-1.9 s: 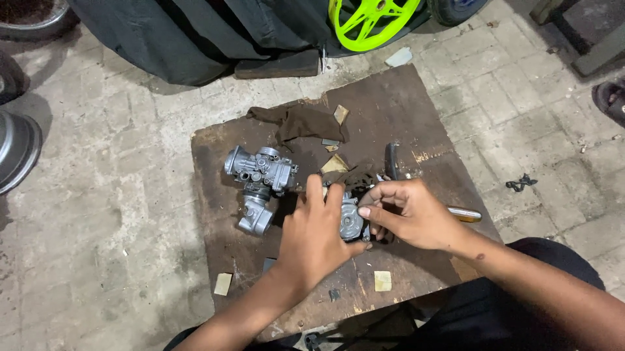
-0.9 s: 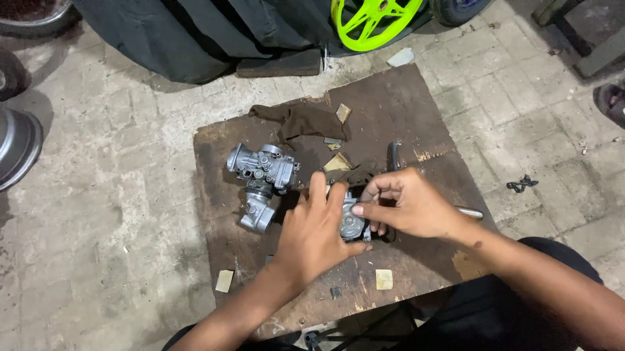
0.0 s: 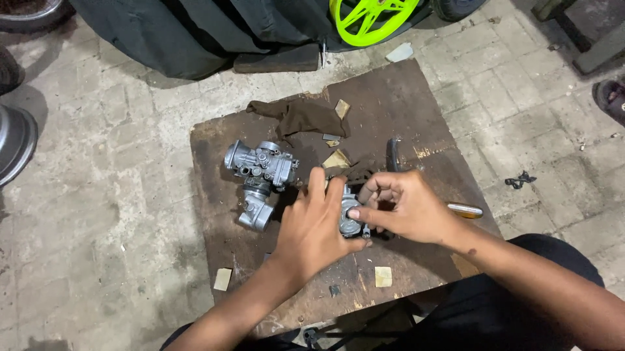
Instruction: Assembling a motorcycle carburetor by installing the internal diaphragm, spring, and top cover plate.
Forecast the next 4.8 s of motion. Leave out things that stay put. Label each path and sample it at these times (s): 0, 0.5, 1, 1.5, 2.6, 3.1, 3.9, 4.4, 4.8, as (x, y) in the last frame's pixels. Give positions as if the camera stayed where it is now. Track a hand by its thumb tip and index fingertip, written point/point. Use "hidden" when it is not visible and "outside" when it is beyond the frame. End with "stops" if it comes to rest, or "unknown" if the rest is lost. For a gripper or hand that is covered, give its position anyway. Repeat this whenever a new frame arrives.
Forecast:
silver carburetor with round top cover: (350, 214) (348, 213) (348, 212) (346, 210) (350, 223) (346, 226) (347, 214) (345, 217) (344, 220)
left hand: (359, 239)/(338, 185) (357, 239)/(335, 191) (362, 242)/(336, 191) (325, 215)/(334, 182) (358, 249)/(338, 190) (344, 255)/(337, 189) (347, 241)/(337, 168) (349, 243)/(337, 170) (350, 246)/(333, 181)
right hand: (356, 214)/(361, 203) (358, 218)/(354, 217) (359, 215)/(354, 217) (362, 224)/(353, 218) (391, 192)/(387, 184) (387, 196)/(380, 192) (414, 172)/(414, 164) (372, 228)/(367, 221) (368, 227)/(366, 221)

